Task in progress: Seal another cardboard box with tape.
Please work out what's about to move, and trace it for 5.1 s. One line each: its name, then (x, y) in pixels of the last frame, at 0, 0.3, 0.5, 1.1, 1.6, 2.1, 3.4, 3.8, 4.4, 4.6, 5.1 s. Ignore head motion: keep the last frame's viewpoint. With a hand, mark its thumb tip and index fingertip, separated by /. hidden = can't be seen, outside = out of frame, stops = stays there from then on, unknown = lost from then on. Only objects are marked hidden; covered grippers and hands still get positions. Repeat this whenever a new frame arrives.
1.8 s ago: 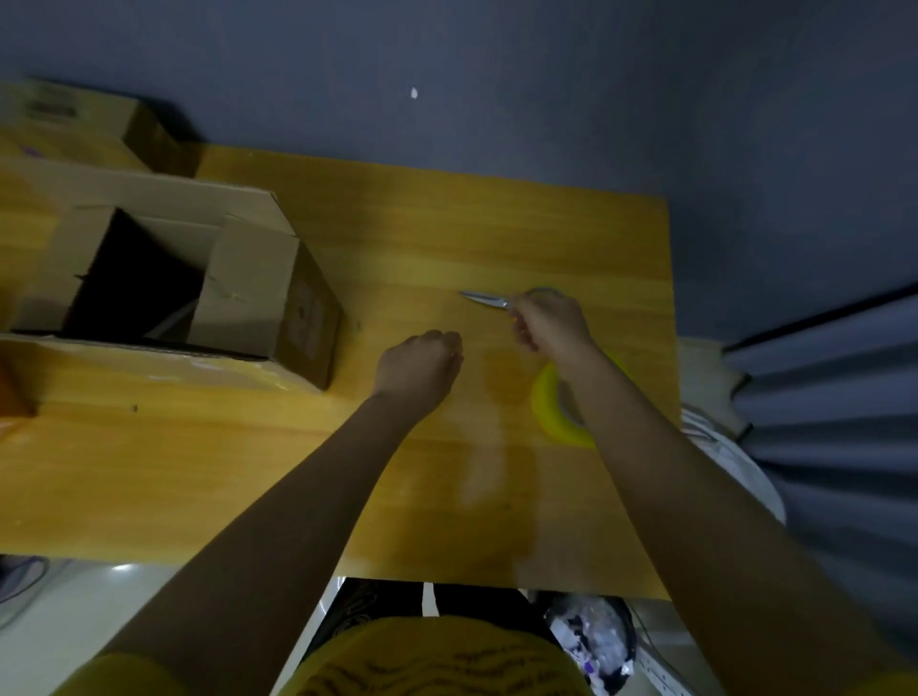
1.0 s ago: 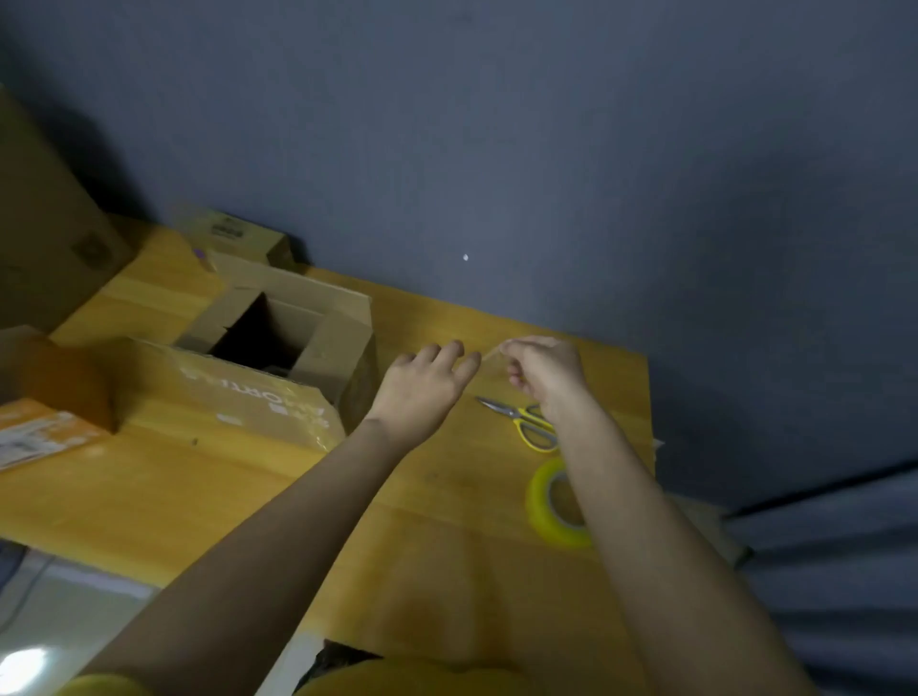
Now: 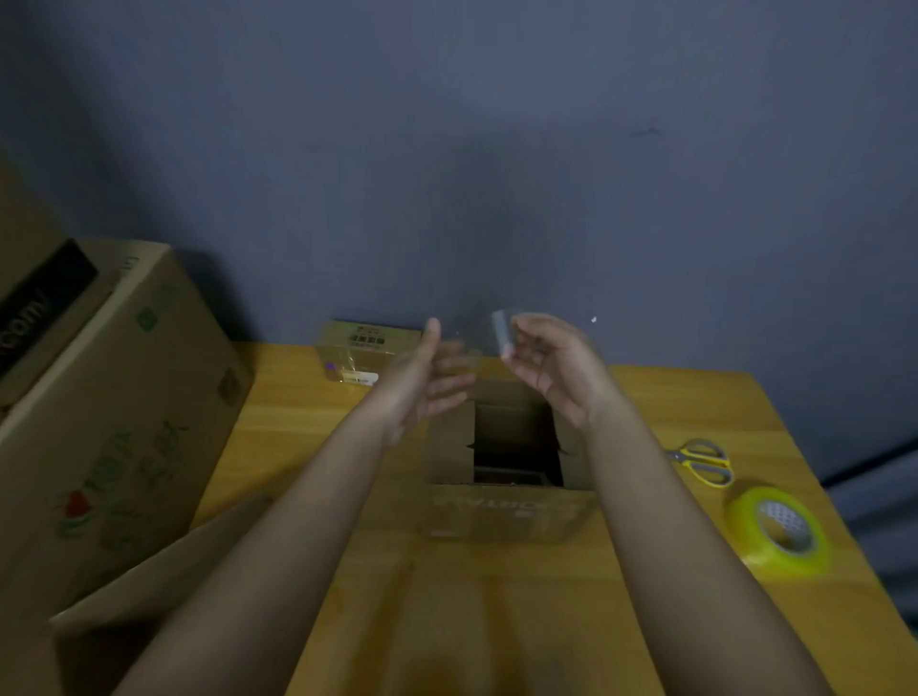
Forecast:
strip of clear tape: (485, 334) (490, 382) (485, 389) (459, 430) (457, 436) (455, 444) (468, 425) (455, 420) (440, 426) (437, 431) (434, 437)
left hand: (437, 319)/(465, 343) (456, 363)/(477, 374) (459, 379)/(466, 381) (435, 420)/(421, 406) (432, 425)/(425, 416) (431, 429)/(425, 420) (444, 425)/(453, 413) (465, 450)/(455, 427) (431, 432)/(436, 441) (435, 434)/(443, 437) (440, 441)/(445, 444)
right hand: (513, 322)/(510, 320) (504, 357)/(501, 362) (498, 368)/(497, 372) (490, 426)/(498, 428) (485, 437)/(495, 439) (483, 442)/(491, 452) (469, 429)/(470, 425) (458, 408)/(450, 414) (445, 424)/(449, 425) (442, 427)/(444, 429) (429, 435)/(440, 444)

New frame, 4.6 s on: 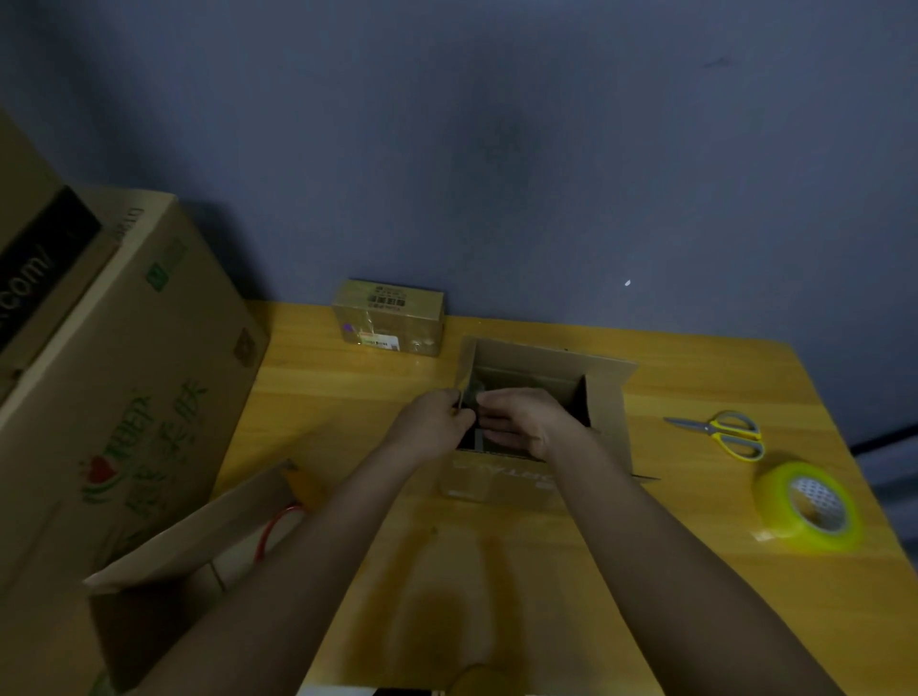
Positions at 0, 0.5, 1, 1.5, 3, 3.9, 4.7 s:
medium cardboard box with flaps: (538, 428) (536, 429) (530, 440) (533, 481) (523, 449) (489, 451) (489, 451)
yellowish roll of packing tape: (810, 507) (810, 507) (810, 507) (810, 507) (810, 507) (851, 507) (838, 500)
left hand: (467, 406)/(473, 408) (472, 412)/(476, 416) (460, 405)/(465, 404) (476, 379)/(472, 384) (482, 358)/(482, 350) (788, 491)/(767, 472) (783, 525)/(760, 511)
right hand: (472, 398)/(475, 399) (459, 405)/(470, 415) (463, 382)/(461, 371) (488, 374)/(494, 369) (513, 355)/(499, 322) (869, 546)/(848, 510) (812, 545)/(810, 528)

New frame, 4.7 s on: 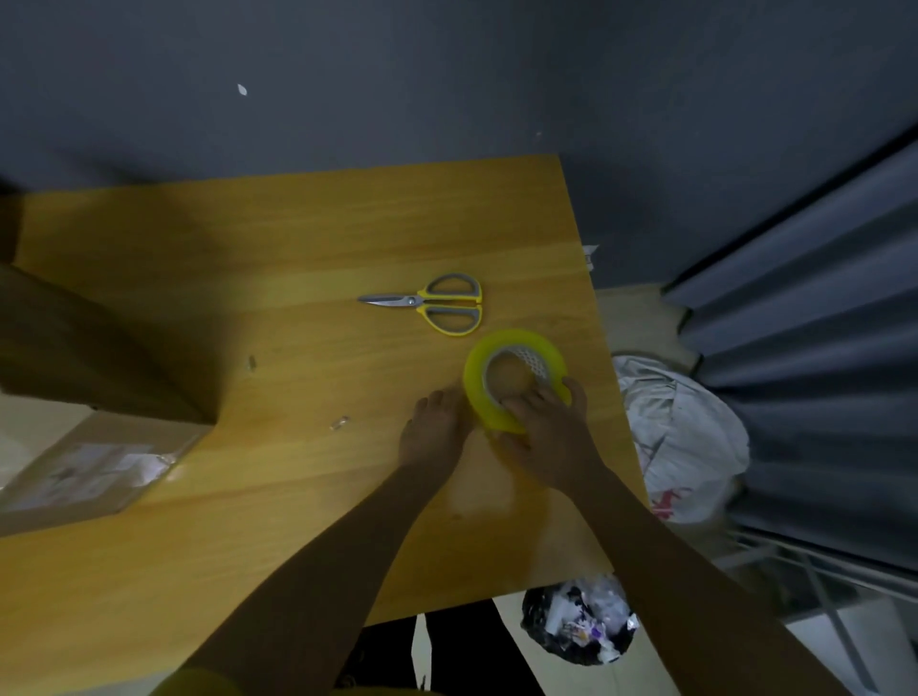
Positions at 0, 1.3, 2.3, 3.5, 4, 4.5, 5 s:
yellow-handled scissors: (435, 303) (446, 304) (461, 390) (471, 377) (473, 375) (460, 299) (395, 327)
yellowish roll of packing tape: (515, 379) (515, 404) stops
strip of clear tape: hidden hidden hidden hidden (400, 334) (385, 332) (381, 301)
left hand: (472, 414)/(460, 397) (406, 364)/(408, 364) (382, 368)/(388, 381) (366, 355)/(372, 362) (336, 335)/(348, 343) (358, 334)/(363, 336) (346, 309)/(354, 300)
right hand: (502, 431)/(506, 410) (460, 318)/(462, 285) (468, 412)/(480, 392) (476, 354)/(482, 363) (490, 361)/(499, 357) (462, 304)/(485, 278) (430, 236)/(433, 299)

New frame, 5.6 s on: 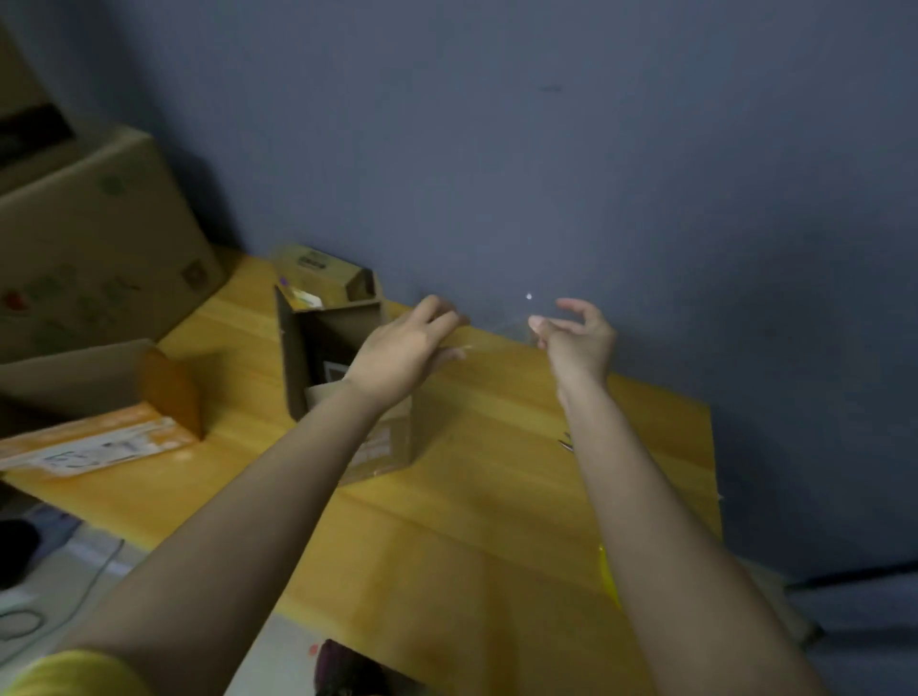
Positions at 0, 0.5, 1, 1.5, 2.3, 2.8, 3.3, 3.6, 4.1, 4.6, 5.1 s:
medium cardboard box with flaps: (344, 387) (344, 387) (344, 387) (332, 370) (290, 361) (270, 333) (219, 304) stops
strip of clear tape: (495, 337) (380, 273) (416, 274) (392, 319) (362, 314) (369, 399) (370, 400) (366, 400) (363, 406) (363, 414) (366, 425)
left hand: (464, 347)/(460, 313) (341, 284)/(349, 249) (339, 296)/(343, 303) (344, 385)/(352, 387) (353, 396)/(363, 400) (354, 388)/(368, 395) (364, 392)/(369, 367) (361, 343)/(366, 368) (353, 390)/(358, 376) (345, 392)/(352, 370) (358, 412)/(368, 394)
right hand: (531, 321)/(553, 304) (422, 261)/(437, 255) (417, 266)/(476, 248) (411, 310)/(456, 293) (358, 306)/(398, 286) (379, 401)/(405, 410) (375, 400)/(398, 403) (382, 404)/(404, 410) (382, 409)/(405, 415) (381, 411)/(452, 421) (424, 436)/(491, 437)

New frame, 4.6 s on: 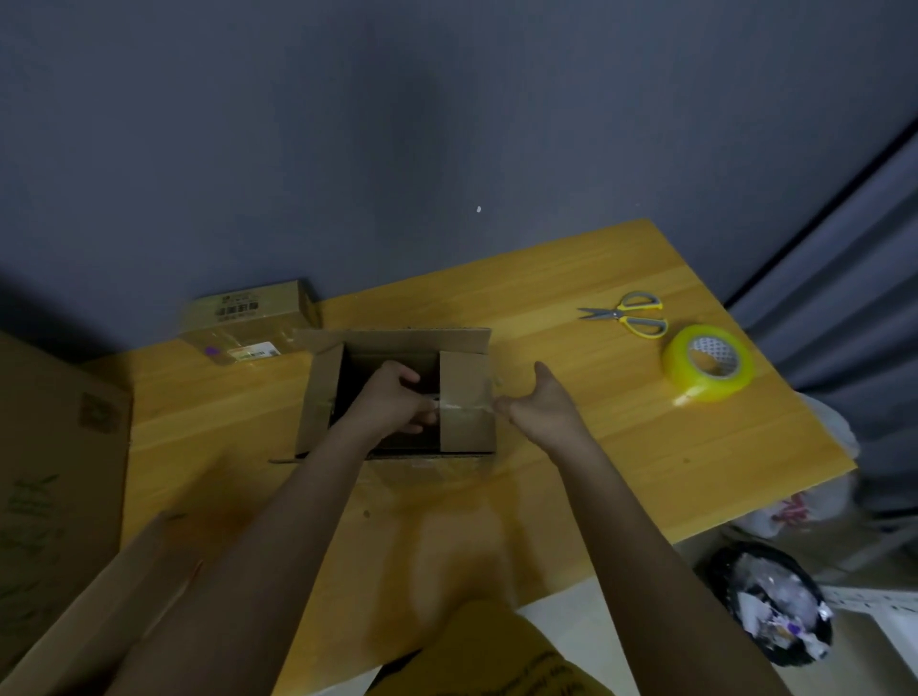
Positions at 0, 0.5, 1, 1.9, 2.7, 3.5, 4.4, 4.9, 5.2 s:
medium cardboard box with flaps: (399, 405) (399, 405) (399, 405) (409, 415) (392, 428) (389, 417) (335, 435) (332, 424) (338, 425)
strip of clear tape: (466, 408) (481, 415) (480, 433) (460, 423) (458, 417) (452, 426) hidden hidden hidden
left hand: (436, 402)/(418, 378) (466, 409)/(456, 387) (459, 420)/(455, 396) (439, 367)/(440, 372) (448, 403)/(448, 423) (451, 419)/(438, 416) (365, 455)/(359, 466) (360, 447)/(345, 461) (354, 451)/(352, 446)
right hand: (490, 391)/(540, 357) (541, 384)/(596, 344) (517, 428)/(539, 394) (480, 417)/(504, 383) (458, 421)/(479, 386) (459, 423)/(475, 394) (388, 423)/(395, 431) (363, 436)/(378, 450) (368, 434)/(383, 426)

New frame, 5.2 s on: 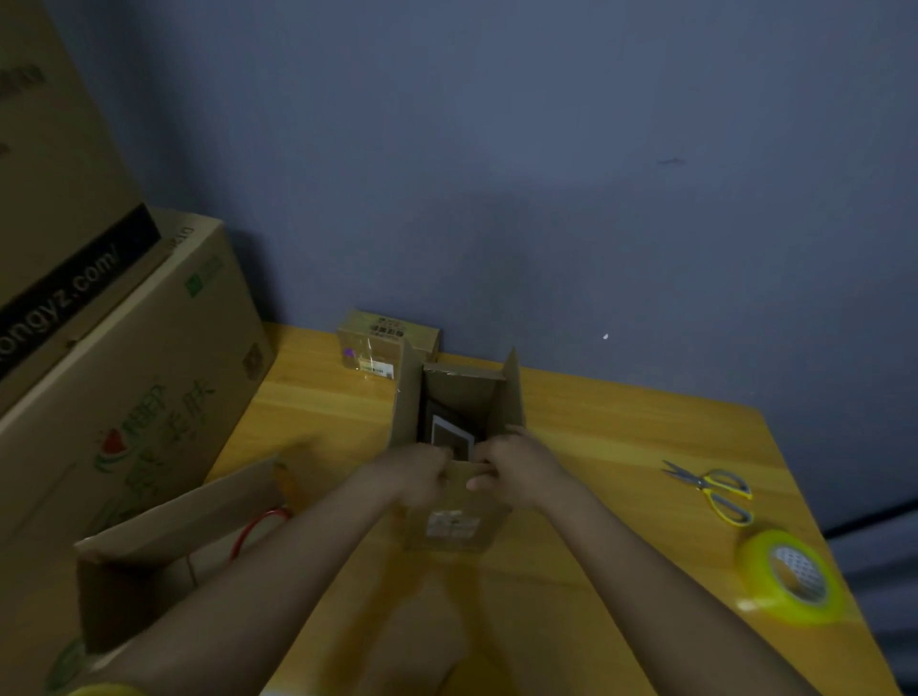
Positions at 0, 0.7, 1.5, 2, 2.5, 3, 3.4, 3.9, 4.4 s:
medium cardboard box with flaps: (459, 452) (461, 456) (469, 448) (459, 452) (457, 460) (489, 444) stops
left hand: (448, 481)/(448, 477) (420, 448)/(424, 375) (445, 434)/(403, 379) (453, 432)/(444, 401) (454, 461)/(453, 421) (495, 444)/(499, 413) (599, 451)/(614, 420) (758, 575)/(729, 544) (758, 581)/(749, 569)
right hand: (465, 473)/(479, 473) (455, 411)/(461, 374) (514, 409)/(535, 391) (475, 444)/(480, 417) (465, 472)/(474, 435) (509, 454)/(518, 426) (666, 557)/(663, 530) (805, 602)/(799, 563) (770, 598)/(769, 565)

